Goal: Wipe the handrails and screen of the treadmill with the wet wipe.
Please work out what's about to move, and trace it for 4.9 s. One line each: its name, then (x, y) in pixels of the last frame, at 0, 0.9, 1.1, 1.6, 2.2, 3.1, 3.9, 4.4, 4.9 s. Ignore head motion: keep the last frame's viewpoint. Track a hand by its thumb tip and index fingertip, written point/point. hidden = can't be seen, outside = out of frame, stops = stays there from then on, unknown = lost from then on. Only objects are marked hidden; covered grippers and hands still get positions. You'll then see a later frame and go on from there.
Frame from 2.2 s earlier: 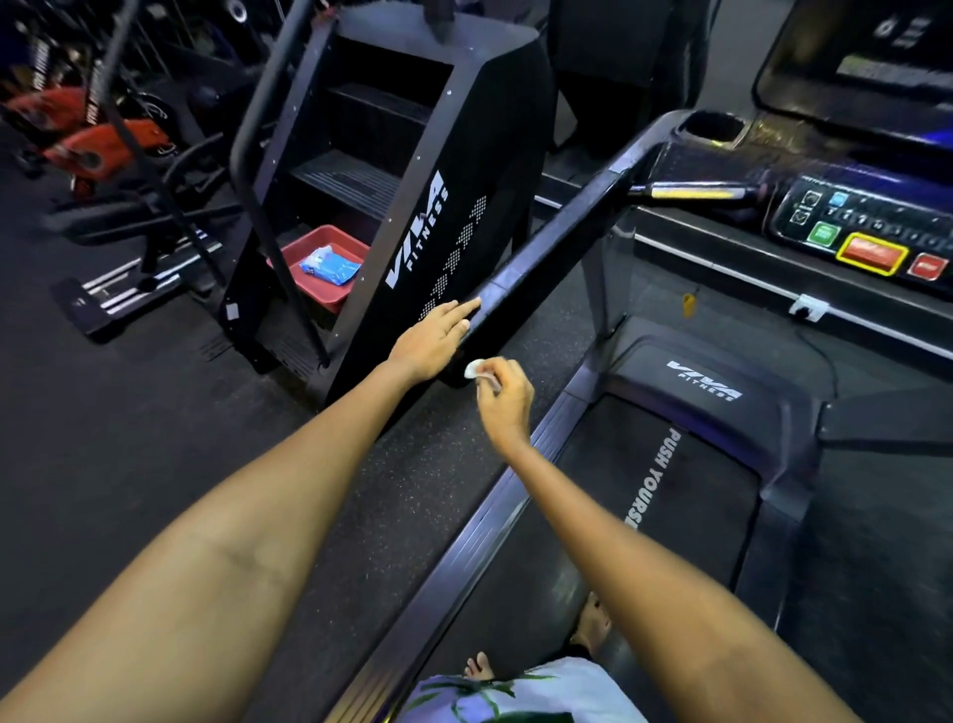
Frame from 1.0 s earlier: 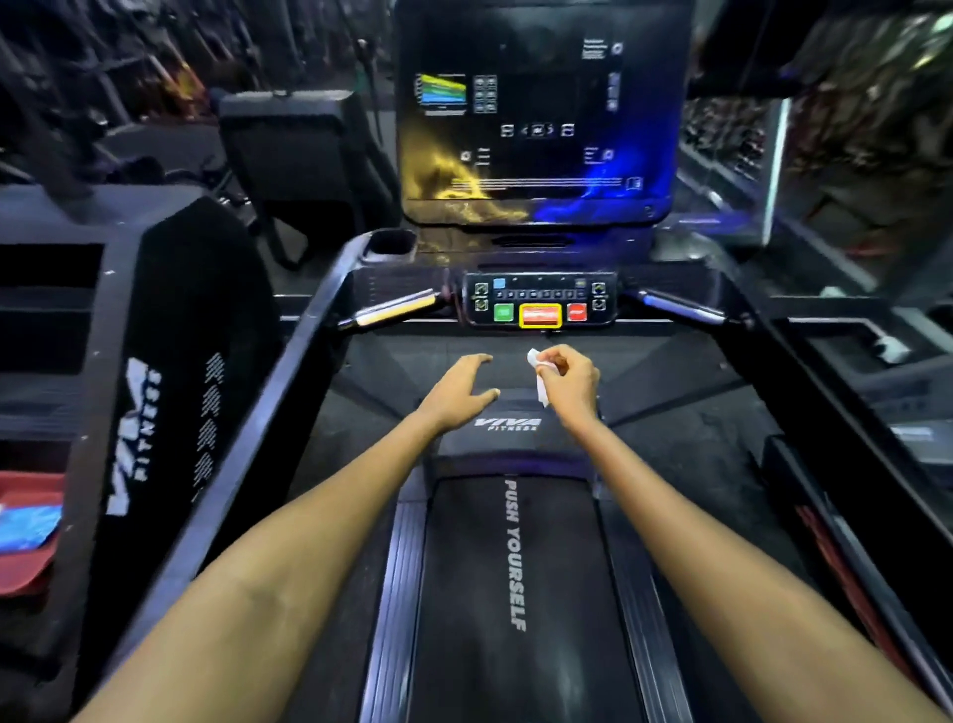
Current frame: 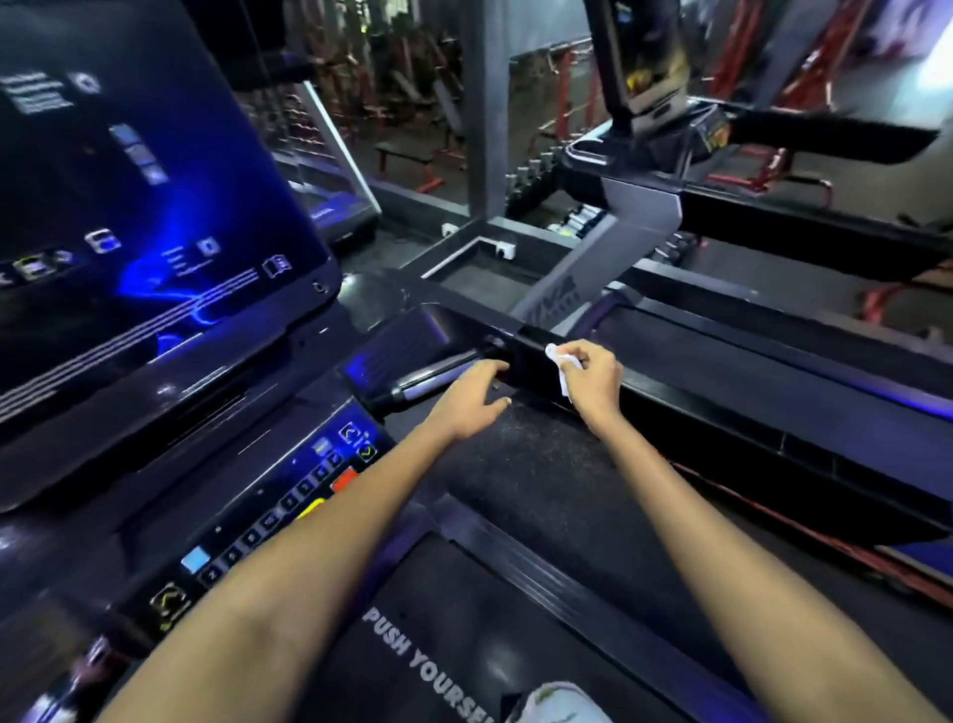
white wet wipe: (560, 362) (522, 326) (548, 342) (568, 350) (580, 341) (621, 370) (661, 382) (706, 415) (756, 438)
left hand: (504, 400)/(502, 366) (514, 355)/(511, 306) (515, 352)/(511, 305) (516, 350)/(510, 304) (518, 325)/(515, 301) (572, 353)/(572, 343) (579, 352)/(582, 332) (638, 386)/(635, 371) (653, 383)/(642, 365)
right hand: (556, 357)/(551, 358) (524, 335)/(517, 338) (547, 355)/(537, 358) (565, 365)/(556, 352) (567, 354)/(569, 337) (593, 387)/(611, 363) (626, 407)/(650, 374) (680, 456)/(700, 406) (723, 469)/(739, 427)

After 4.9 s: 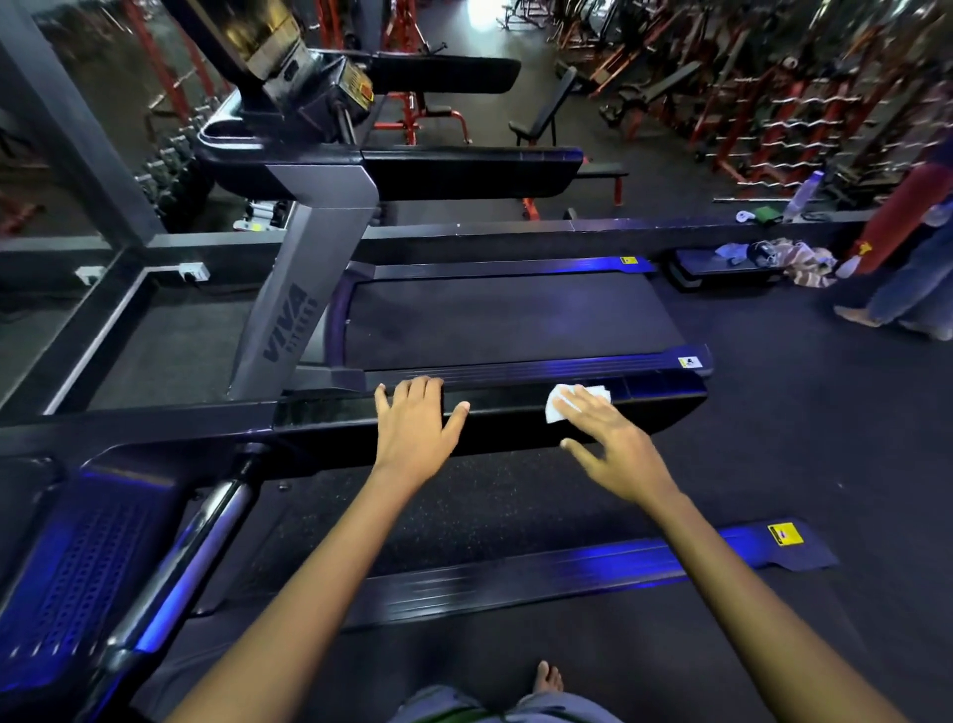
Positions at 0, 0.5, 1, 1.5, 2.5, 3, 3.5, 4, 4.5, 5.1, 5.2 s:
white wet wipe: (569, 400) (602, 385) (627, 377) (636, 387) (688, 384) (666, 381) (600, 378) (555, 384) (520, 401) (495, 392) (470, 390)
left hand: (462, 398)/(437, 379) (535, 430)/(498, 377) (537, 427)/(497, 380) (589, 414)/(574, 364) (605, 419)/(563, 388) (598, 425)/(572, 367) (530, 444)/(489, 399) (523, 447)/(499, 376) (463, 469)/(448, 396) (392, 447)/(368, 380) (387, 451)/(364, 384)
right hand: (559, 443)/(551, 396) (582, 420)/(588, 372) (595, 404)/(609, 370) (628, 410)/(620, 379) (683, 406)/(679, 374) (659, 402)/(655, 371) (579, 400)/(583, 369) (538, 409)/(542, 374) (516, 433)/(508, 394) (488, 406)/(482, 381) (463, 402)/(463, 376)

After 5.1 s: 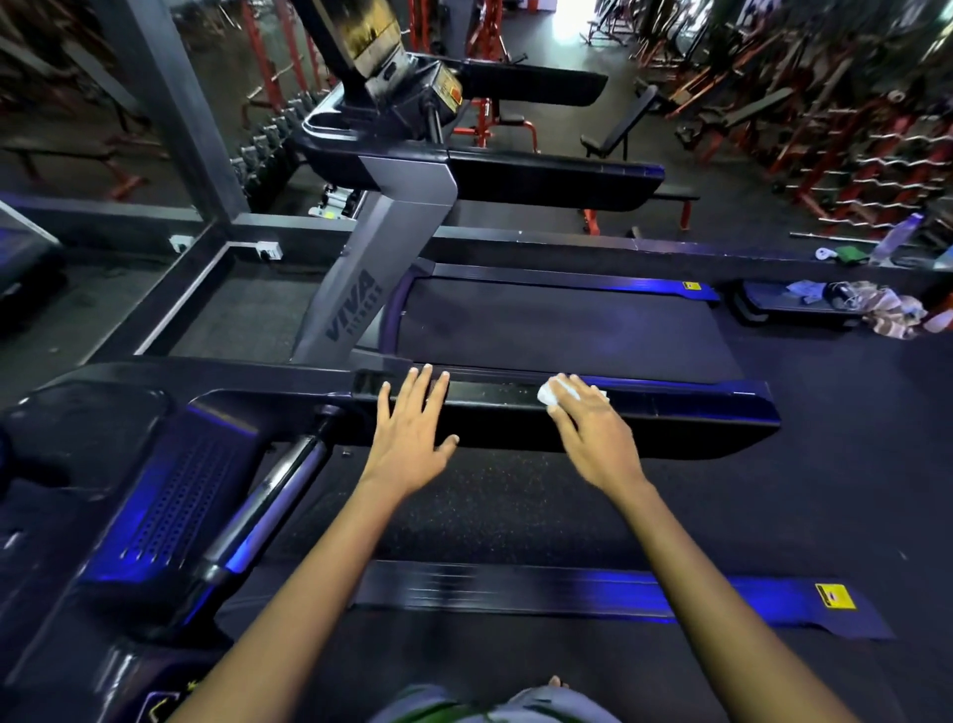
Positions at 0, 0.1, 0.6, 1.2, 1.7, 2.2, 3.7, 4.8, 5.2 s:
white wet wipe: (561, 392) (537, 386) (474, 389) (449, 385) (419, 398) (438, 421) (451, 404) (500, 429) (525, 430)
left hand: (456, 430)/(442, 364) (450, 433)/(438, 366) (422, 406)/(411, 353) (386, 393)/(373, 354) (366, 390)/(364, 356) (375, 430)/(363, 370) (370, 425)/(367, 371) (438, 429)/(454, 377) (443, 435)/(457, 376)
right hand: (553, 404)/(549, 379) (530, 397)/(530, 372) (468, 404)/(464, 375) (449, 394)/(442, 369) (437, 413)/(416, 396) (442, 429)/(447, 435) (472, 411)/(456, 404) (503, 440)/(498, 429) (527, 440)/(519, 429)

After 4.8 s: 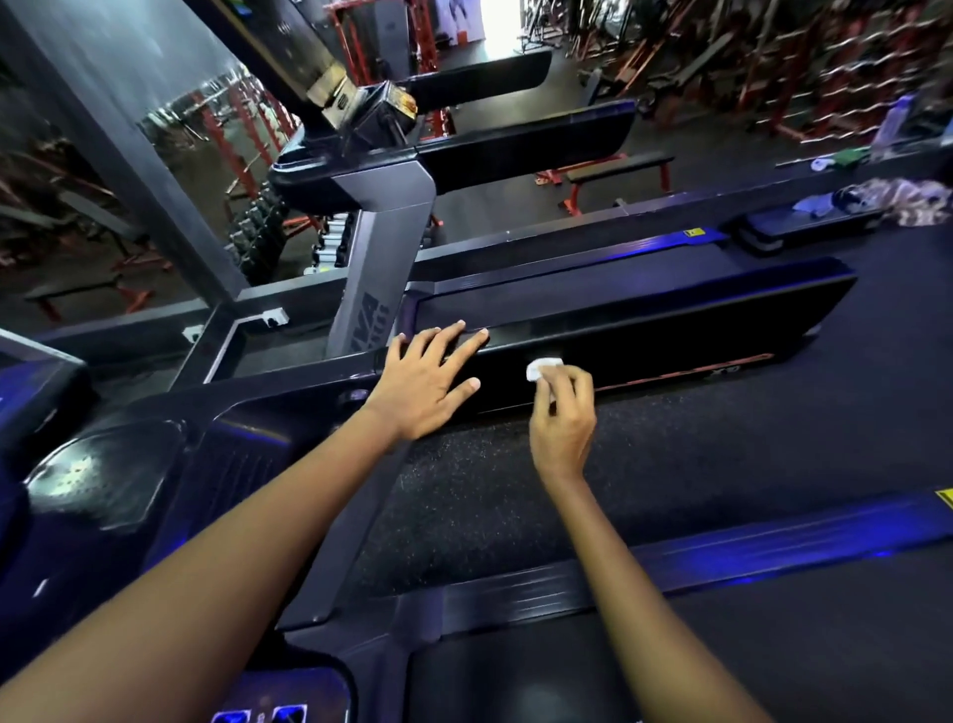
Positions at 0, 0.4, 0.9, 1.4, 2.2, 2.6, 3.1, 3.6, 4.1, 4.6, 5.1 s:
white wet wipe: (542, 368) (570, 361) (565, 360) (584, 365) (621, 345) (668, 344) (722, 353) (747, 328) (734, 343) (743, 321) (791, 308)
left hand: (475, 379)/(478, 327) (482, 384)/(481, 325) (511, 354)/(500, 322) (559, 346)/(567, 301) (580, 339)/(578, 308) (652, 318)/(668, 283) (657, 319)/(680, 280) (659, 317)/(680, 278) (690, 312)/(678, 285) (718, 292)/(730, 259) (716, 291)/(729, 258)
right hand: (549, 378)/(540, 371) (575, 371)/(563, 362) (572, 374)/(559, 367) (594, 376)/(580, 371) (634, 361)/(620, 352) (676, 362)/(663, 349) (714, 365)/(710, 351) (743, 345)/(736, 328) (740, 359)/(734, 342) (750, 334)/(740, 319) (791, 324)/(776, 312)

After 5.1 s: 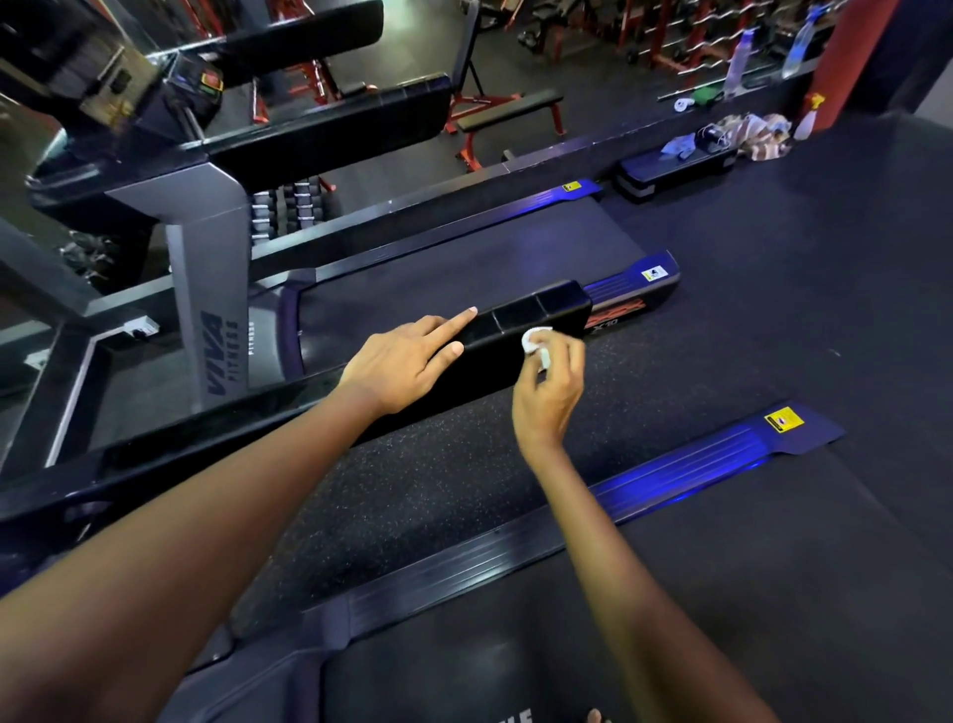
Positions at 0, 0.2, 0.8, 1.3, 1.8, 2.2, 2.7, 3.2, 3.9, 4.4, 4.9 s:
white wet wipe: (538, 341) (570, 341) (569, 336) (546, 328) (563, 315) (575, 316) (583, 299) (588, 251) (544, 212) (512, 208) (523, 257)
left hand: (458, 338)/(474, 297) (460, 340)/(473, 296) (460, 339)/(474, 296) (459, 339)/(472, 294) (460, 339)/(468, 295) (460, 342)/(468, 298) (460, 343)/(466, 302) (502, 300)/(472, 270) (513, 240)/(477, 228) (477, 276)/(423, 274) (493, 301)/(445, 323)
right hand: (537, 358)/(525, 346) (565, 354)/(564, 337) (565, 349)/(565, 331) (549, 342)/(545, 323) (562, 326)/(555, 307) (573, 325)/(565, 310) (589, 304)/(579, 303) (593, 248)/(584, 256) (555, 208)/(542, 219) (510, 208)/(517, 215) (517, 255)/(525, 263)

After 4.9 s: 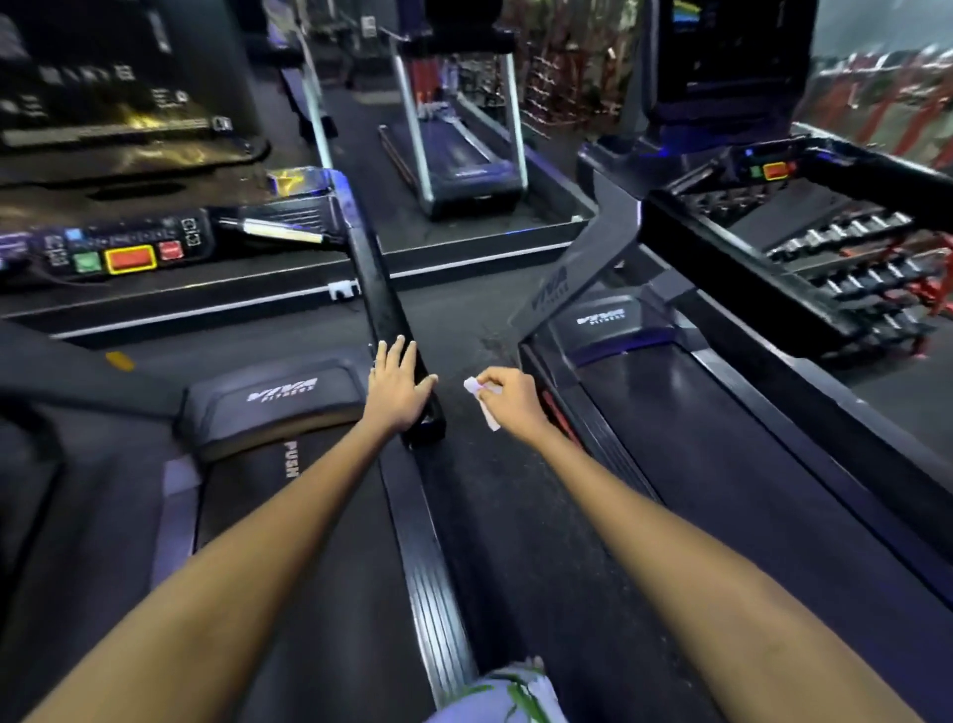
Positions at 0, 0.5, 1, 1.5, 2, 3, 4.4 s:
white wet wipe: (479, 395) (430, 360) (436, 409) (434, 406) (428, 395) (425, 397) (410, 344)
left hand: (430, 374)/(404, 341) (422, 372)/(407, 341) (401, 385)/(390, 365) (413, 388)/(405, 370) (414, 385)/(397, 375) (423, 398)/(405, 390) (425, 383)/(398, 368)
right hand: (473, 385)/(477, 399) (430, 357)/(425, 354) (439, 411)/(433, 409) (443, 418)/(433, 407) (435, 406)/(428, 394) (431, 403)/(425, 392) (415, 351)/(409, 345)

